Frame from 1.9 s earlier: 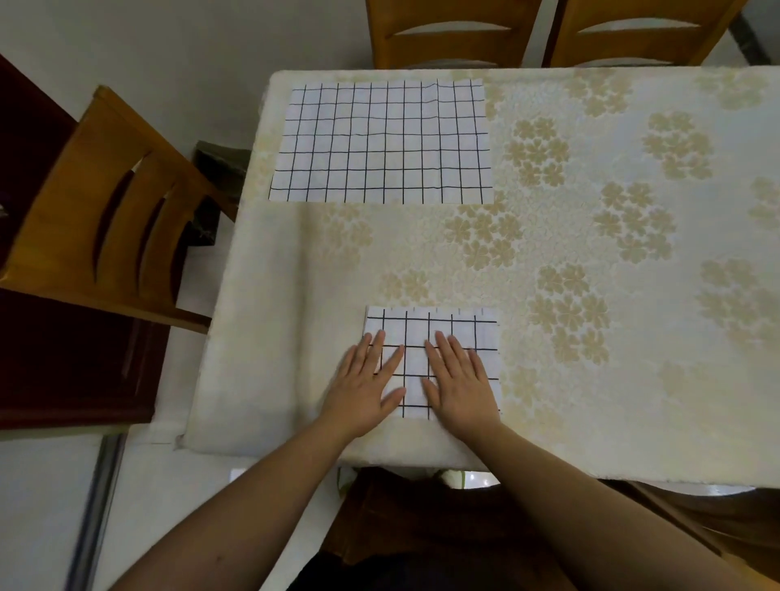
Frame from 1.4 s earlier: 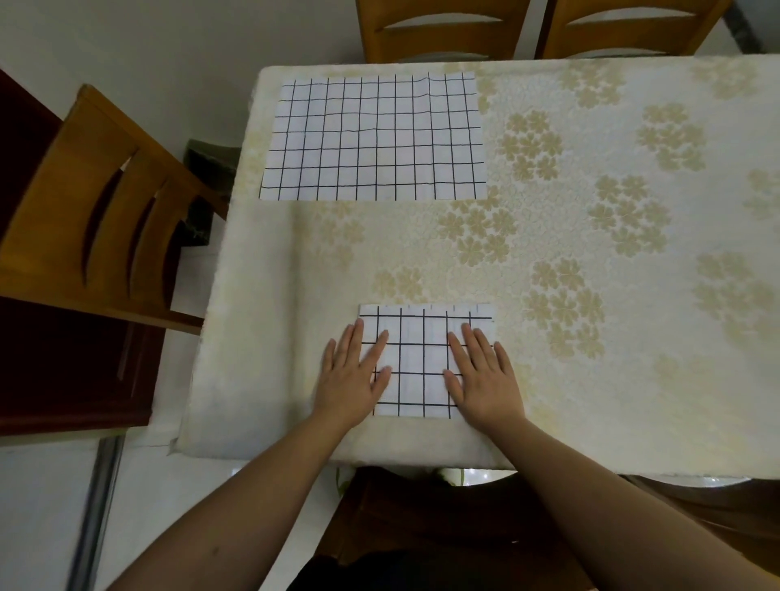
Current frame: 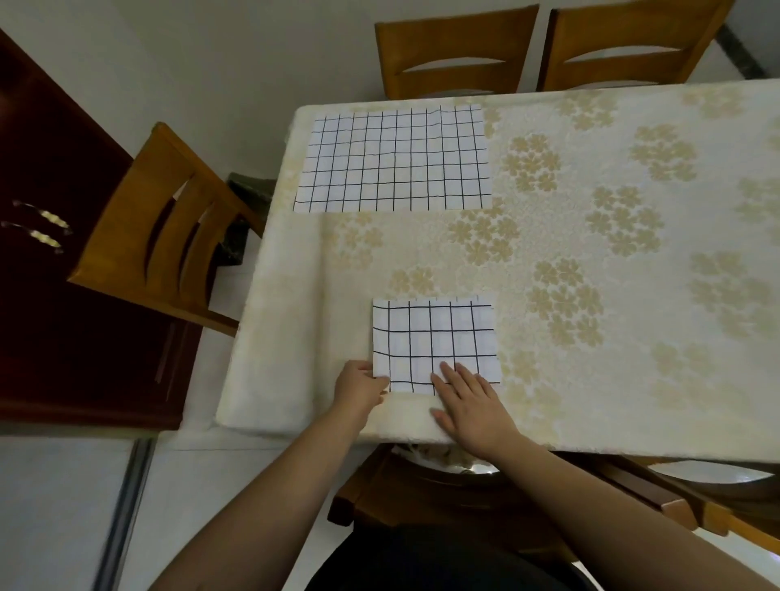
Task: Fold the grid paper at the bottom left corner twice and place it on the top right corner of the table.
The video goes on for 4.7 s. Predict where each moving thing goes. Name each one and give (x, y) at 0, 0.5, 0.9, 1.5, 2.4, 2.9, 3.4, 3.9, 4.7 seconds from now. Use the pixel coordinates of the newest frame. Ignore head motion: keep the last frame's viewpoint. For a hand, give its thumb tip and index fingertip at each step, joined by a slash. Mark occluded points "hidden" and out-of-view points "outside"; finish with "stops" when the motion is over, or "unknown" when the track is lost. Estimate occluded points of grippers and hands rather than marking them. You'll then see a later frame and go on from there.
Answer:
folded white grid paper: (435, 345) (458, 346) (466, 341) (462, 347) (466, 351) (465, 351) (464, 352) (462, 363) (474, 374)
left hand: (388, 379)/(376, 370) (434, 366)/(429, 354) (489, 381)/(483, 373) (430, 360)/(428, 336) (445, 371)/(438, 340) (450, 388)/(438, 338) (450, 390)/(440, 339) (425, 374)/(422, 318) (430, 355)/(428, 347)
right hand: (437, 410)/(442, 382) (454, 403)/(450, 374) (516, 370)/(508, 348) (493, 376)/(499, 367) (486, 371)/(494, 340) (475, 343)/(480, 312) (464, 317)/(477, 296) (489, 343)/(502, 335) (504, 364)/(500, 360)

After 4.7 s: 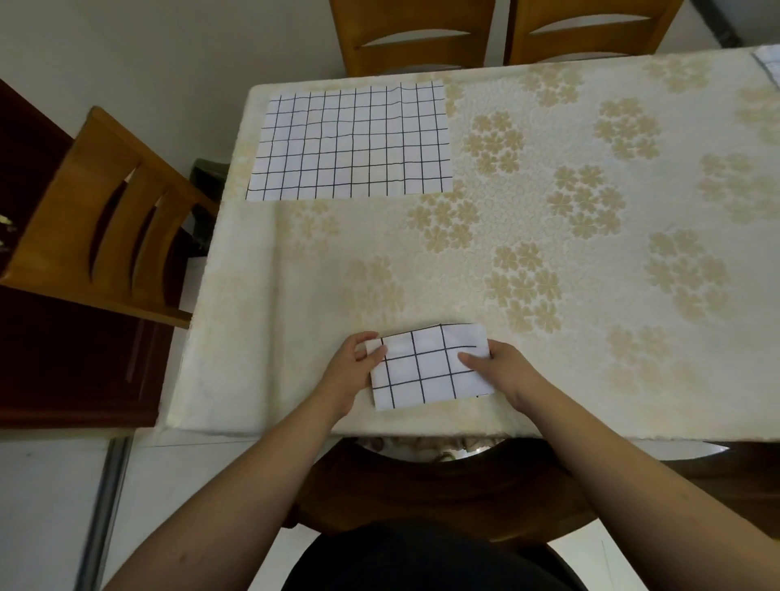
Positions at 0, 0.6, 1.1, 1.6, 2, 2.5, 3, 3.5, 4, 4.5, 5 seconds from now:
folded white grid paper: (429, 366) (427, 367) (407, 397) (473, 484) outside outside outside outside outside outside outside
left hand: (384, 347)/(382, 340) (375, 346)/(380, 358) (351, 372)/(356, 374) (418, 420)/(426, 422) (580, 558)/(581, 560) outside outside outside outside outside outside
right hand: (458, 354)/(456, 350) (466, 362)/(460, 369) (452, 404)/(454, 408) (534, 529)/(531, 517) outside outside outside outside outside outside outside

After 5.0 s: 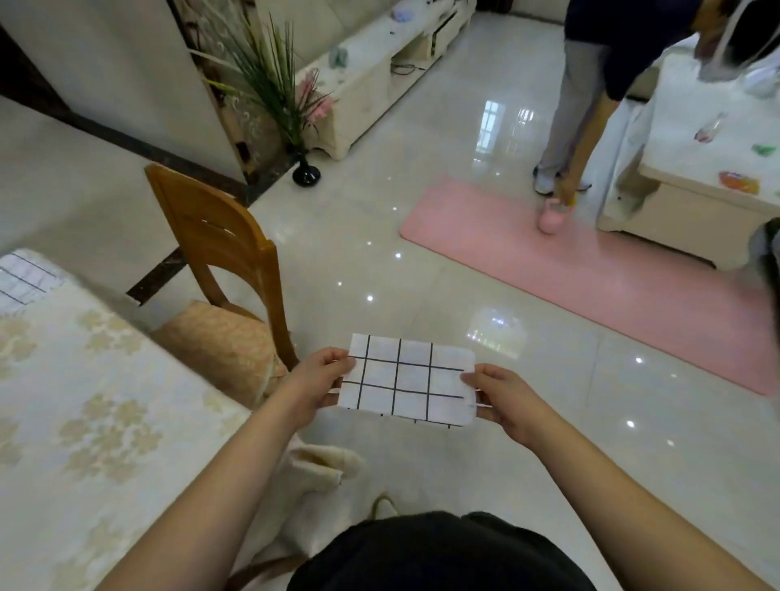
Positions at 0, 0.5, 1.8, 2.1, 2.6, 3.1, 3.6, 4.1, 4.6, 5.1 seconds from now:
folded white grid paper: (408, 380) (403, 295) (294, 147) (264, 130) (220, 113) (139, 117) (78, 138) (33, 157) (8, 215) (4, 267)
left hand: (355, 361)/(358, 360) (354, 289)/(358, 290) (255, 147)/(257, 152) (230, 133)/(231, 137) (191, 115)/(192, 125) (107, 122)/(114, 138) (58, 154)/(60, 155) (29, 172)/(37, 179) (19, 234)/(25, 236) (22, 289)/(32, 294)
right hand: (464, 377)/(457, 376) (445, 283)/(441, 282) (321, 130)/(318, 130) (287, 115)/(285, 116) (235, 96)/(235, 98) (152, 98)/(151, 99) (84, 121)/(85, 124) (18, 145)/(21, 151) outside outside

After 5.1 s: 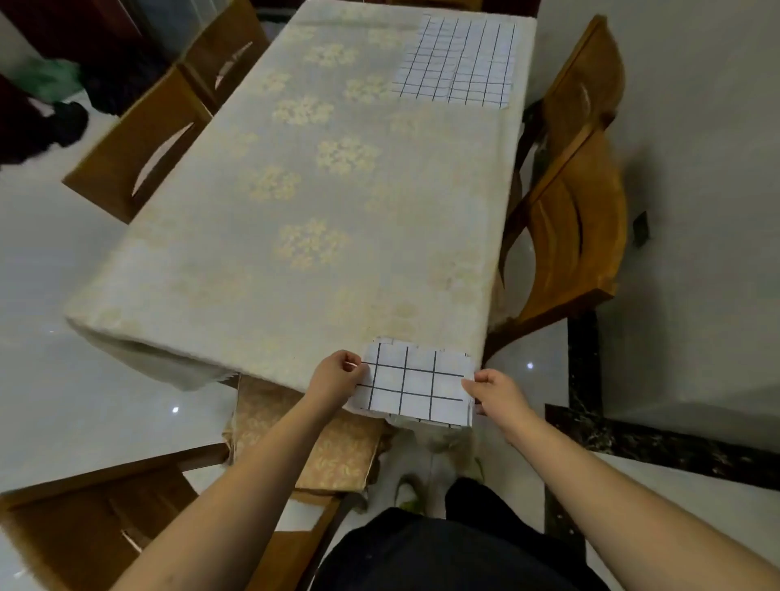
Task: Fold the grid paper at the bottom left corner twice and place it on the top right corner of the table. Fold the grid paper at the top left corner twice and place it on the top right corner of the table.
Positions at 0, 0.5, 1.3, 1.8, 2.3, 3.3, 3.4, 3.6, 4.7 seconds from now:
left hand: (365, 364)/(361, 366) (349, 343)/(348, 337) (405, 377)/(397, 342) (398, 378)/(384, 337) (382, 350)/(380, 326) outside/(237, 584) outside outside outside
right hand: (463, 380)/(463, 380) (467, 355)/(475, 362) (414, 374)/(427, 351) (421, 381)/(441, 348) (429, 372)/(435, 341) (341, 585)/(330, 535) outside/(286, 584) outside outside

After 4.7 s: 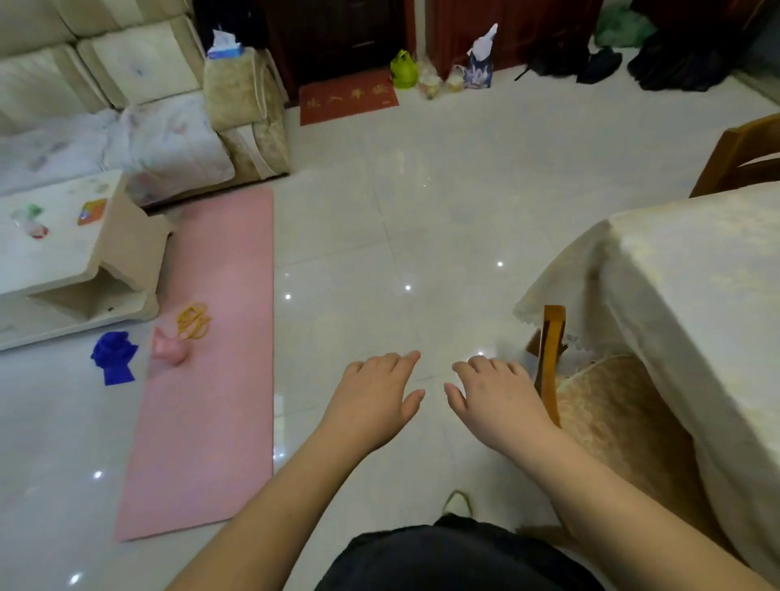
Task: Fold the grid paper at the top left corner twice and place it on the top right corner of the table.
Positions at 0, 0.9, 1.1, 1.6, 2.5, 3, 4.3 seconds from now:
left hand: (421, 382)/(416, 345) (394, 181)/(397, 165) (417, 157)/(420, 143) (500, 90)/(505, 80) (617, 8)/(624, 7) (724, 8)/(732, 8) outside
right hand: (445, 381)/(453, 364) (421, 194)/(434, 206) (433, 161)/(446, 171) (518, 102)/(527, 102) (631, 21)/(651, 20) (734, 13)/(751, 20) outside

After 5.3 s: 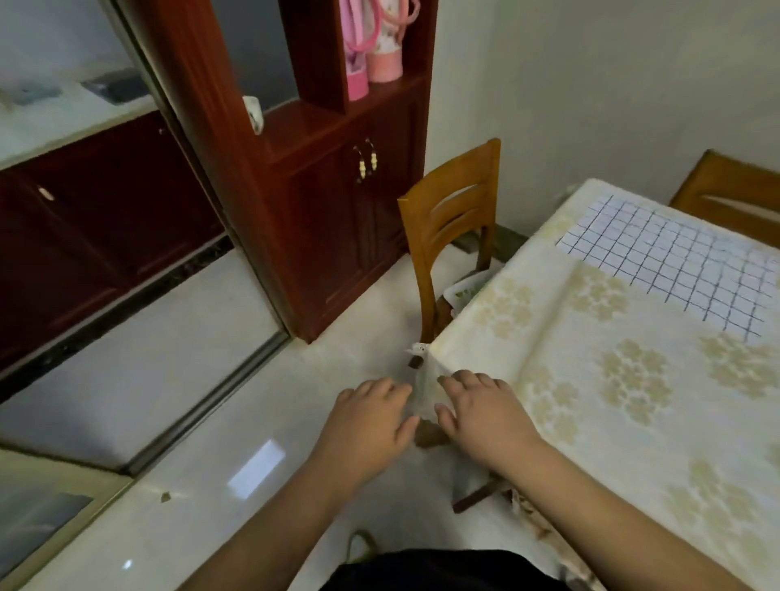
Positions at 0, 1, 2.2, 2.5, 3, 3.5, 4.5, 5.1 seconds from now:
flat white grid paper sheet: (674, 258) (674, 258) (674, 258) (665, 221) (648, 242) (652, 297) (596, 328) (617, 334)
left hand: (418, 409)/(413, 379) (549, 263)/(559, 249) (583, 267)/(593, 260) (579, 280)/(592, 269) (545, 297)/(561, 288) (529, 338)/(539, 327) (489, 367)/(515, 350) (537, 359)/(554, 345)
right hand: (436, 401)/(439, 375) (569, 289)/(582, 281) (589, 285)/(595, 297) (596, 285)/(610, 292) (597, 314)/(606, 322) (577, 380)/(592, 380) (538, 398)/(552, 390) (588, 389)/(595, 378)

